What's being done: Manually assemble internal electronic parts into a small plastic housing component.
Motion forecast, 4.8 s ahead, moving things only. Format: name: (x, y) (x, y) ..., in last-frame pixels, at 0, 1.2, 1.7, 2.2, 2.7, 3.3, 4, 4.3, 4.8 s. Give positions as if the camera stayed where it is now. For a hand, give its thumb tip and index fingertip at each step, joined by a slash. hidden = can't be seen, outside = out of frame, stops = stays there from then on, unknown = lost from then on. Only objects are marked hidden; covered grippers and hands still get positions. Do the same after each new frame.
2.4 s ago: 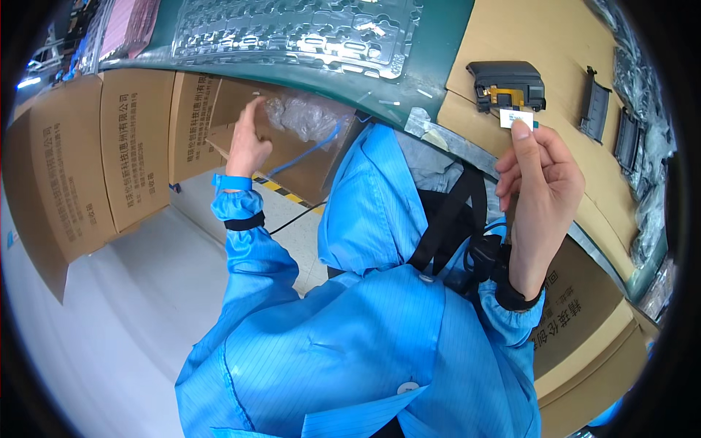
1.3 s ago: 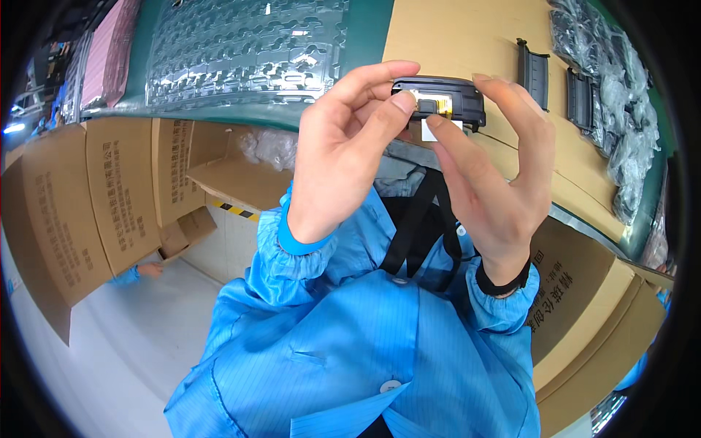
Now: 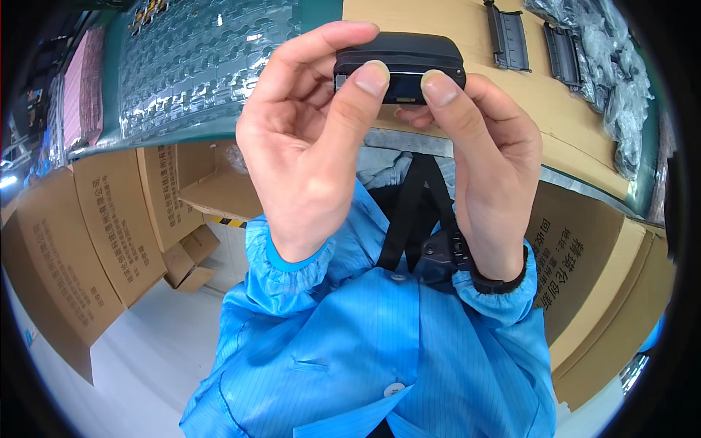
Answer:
black plastic housing with display module: (400, 68) (436, 74) hidden hidden hidden hidden hidden hidden hidden
black plastic housing: (508, 37) (508, 37) (508, 37) (508, 37) (494, 33) (481, 18) (484, 5) (434, 33) (409, 17)
small display module with orange flex cable: hidden hidden (136, 25) (136, 25) (136, 25) hidden hidden (123, 54) (289, 137)
left hand: (376, 72)/(359, 20) (349, 78)/(368, 23) (251, 152)/(254, 175) (185, 190)/(186, 186) (149, 120)/(143, 109) (140, 30)/(134, 41) (138, 34)/(132, 34) (130, 84)/(110, 74) (289, 174)/(290, 160)
right hand: (443, 92)/(417, 76) (507, 79)/(480, 111) unknown

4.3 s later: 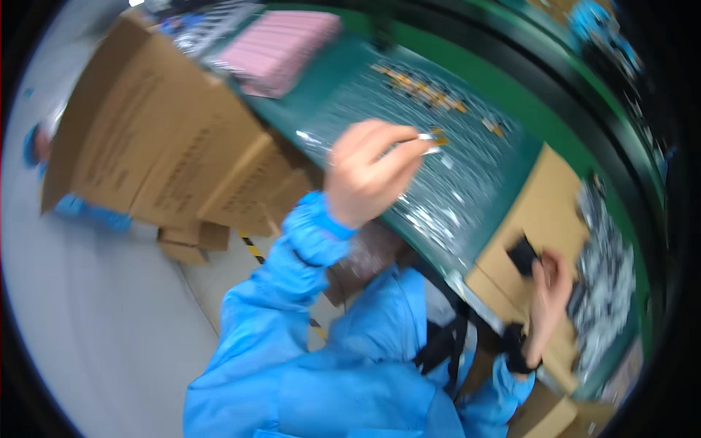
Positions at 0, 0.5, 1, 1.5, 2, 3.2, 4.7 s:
black plastic housing: (524, 255) (528, 251) (528, 251) (528, 251) (528, 251) (507, 263) (524, 281)
small display module with orange flex cable: (432, 141) (465, 275) (480, 291) (470, 294) (487, 326) (505, 313) (507, 307)
left hand: (408, 153)/(422, 144) (443, 288)/(461, 286) (464, 279)/(472, 274) (457, 288)/(466, 280) (335, 245)/(329, 235) (512, 266)/(509, 251) (500, 292)/(519, 274)
right hand: (538, 266)/(547, 252) (474, 282)/(465, 271) (493, 284)/(485, 286) (480, 286)/(471, 292) (491, 323)/(492, 316) (518, 307)/(507, 305) (516, 296)/(509, 293)

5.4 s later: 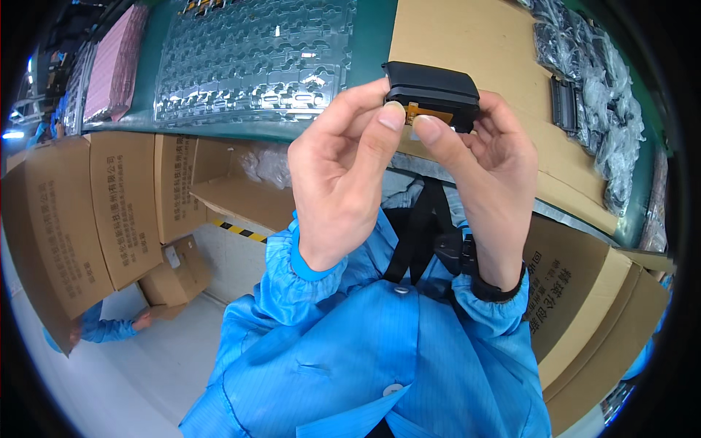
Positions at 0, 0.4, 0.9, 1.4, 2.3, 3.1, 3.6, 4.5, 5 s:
black plastic housing: (432, 94) (430, 96) (427, 94) (428, 95) (417, 102) (436, 105) (450, 109) (444, 104) (444, 104)
small display module with orange flex cable: (427, 118) (412, 135) (418, 122) (419, 125) (414, 127) (433, 126) (447, 126) (453, 128) (464, 137)
left hand: (394, 114)/(399, 81) (392, 122)/(393, 89) (387, 115)/(394, 85) (389, 122)/(396, 90) (379, 93)/(390, 82) (388, 94)/(399, 87) (418, 104)/(407, 90) (423, 122)/(424, 114) (444, 129)/(458, 121)
right hand: (428, 124)/(446, 90) (416, 117)/(425, 93) (417, 117)/(430, 90) (414, 120)/(430, 88) (461, 100)/(438, 112) (479, 98)/(456, 114) (453, 139)/(436, 145) (453, 137)/(443, 146) (450, 141)/(444, 143)

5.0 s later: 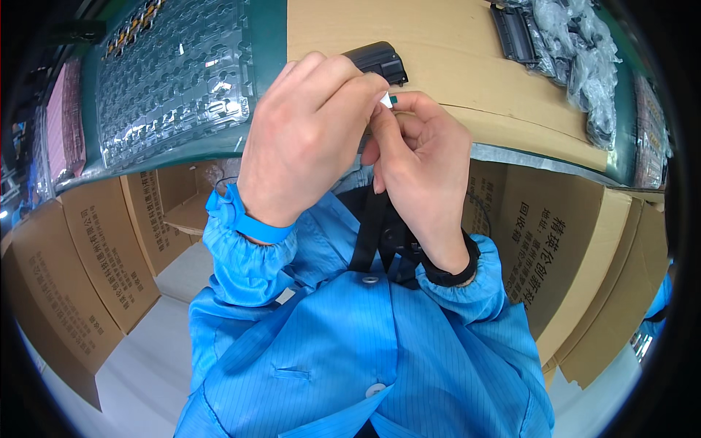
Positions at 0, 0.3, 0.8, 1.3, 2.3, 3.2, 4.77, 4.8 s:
black plastic housing: (375, 64) (375, 64) (375, 64) (375, 64) (343, 91) (331, 95) outside outside
small display module with orange flex cable: (386, 100) (366, 92) (366, 89) (366, 89) (353, 118) (352, 111) outside outside
left hand: (363, 96)/(376, 83) (302, 118)/(314, 105) (211, 187)/(206, 183) (306, 118)/(300, 85) (306, 115)/(312, 77) (315, 107)/(303, 70) (201, 148)/(181, 117) (203, 149)/(184, 119)
right hand: (376, 107)/(372, 112) (370, 109)/(372, 114) (271, 405)/(268, 385) (456, 135)/(446, 106) (381, 124)/(382, 105) (367, 104)/(359, 100) outside outside

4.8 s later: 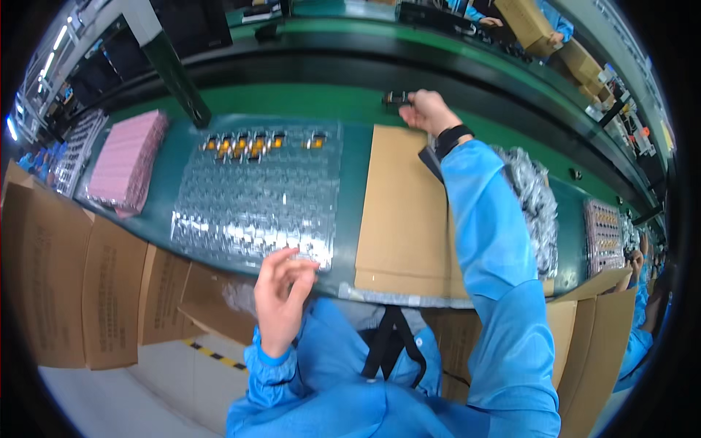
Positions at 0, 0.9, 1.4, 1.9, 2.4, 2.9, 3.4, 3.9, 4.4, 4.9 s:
black plastic housing: (399, 99) (418, 112) (418, 112) (418, 112) (418, 112) (418, 112) hidden hidden hidden hidden
black plastic housing: hidden (464, 222) (408, 239) (414, 216) (414, 216) (414, 216) (414, 216) (414, 216) (414, 216) (424, 218)
small display module with orange flex cable: (317, 140) (317, 140) (317, 140) (307, 133) (387, 195) (389, 277) (403, 258) (389, 262) (424, 259) (445, 260)
left hand: (297, 278)/(284, 255) (253, 202)/(251, 191) (287, 144)/(283, 137) (301, 130)/(289, 132) (344, 193)/(348, 188) (382, 288)/(397, 290) (388, 272)/(389, 257) (376, 268)/(377, 259) (230, 310)/(223, 307) (407, 220)/(392, 217)
right hand: (400, 95)/(397, 104) (474, 236)/(475, 237) (429, 229)/(425, 233) (455, 240)/(469, 254) (450, 256)/(457, 273) (398, 280)/(389, 275) (409, 253)/(399, 247) (395, 257)/(388, 250) (433, 254)/(420, 254) (455, 252)/(445, 249)

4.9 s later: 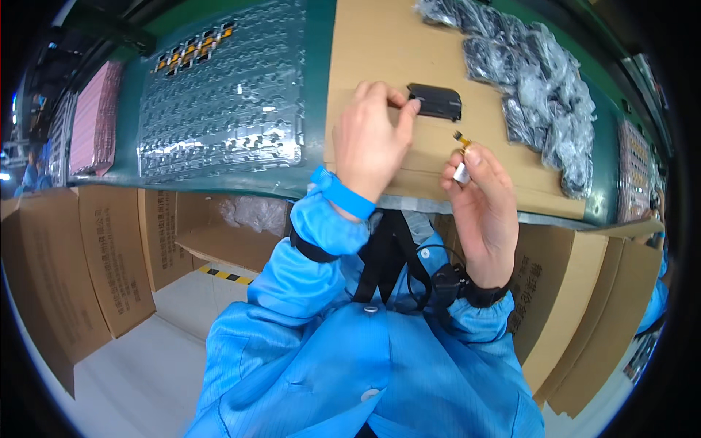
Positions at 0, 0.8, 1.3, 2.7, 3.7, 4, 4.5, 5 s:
black plastic housing: (435, 102) (438, 125) (437, 132) (415, 138) (400, 142) (398, 145) (391, 146) (384, 146)
small display module with orange flex cable: (462, 161) (441, 165) (442, 171) (408, 166) (396, 164) (395, 169) (388, 161) (388, 166)
left hand: (412, 104)/(391, 100) (417, 154)/(420, 125) (414, 162)/(420, 131) (383, 159)/(389, 134) (371, 133)/(374, 127) (373, 138)/(372, 131) (361, 139)/(357, 129) (371, 167)/(366, 156)
right hand: (478, 151)/(463, 146) (447, 152)/(434, 149) (444, 152)/(435, 152) (403, 163)/(410, 135) (433, 141)/(414, 152) (434, 147)/(413, 153) (409, 170)/(395, 176) (388, 174)/(378, 188)

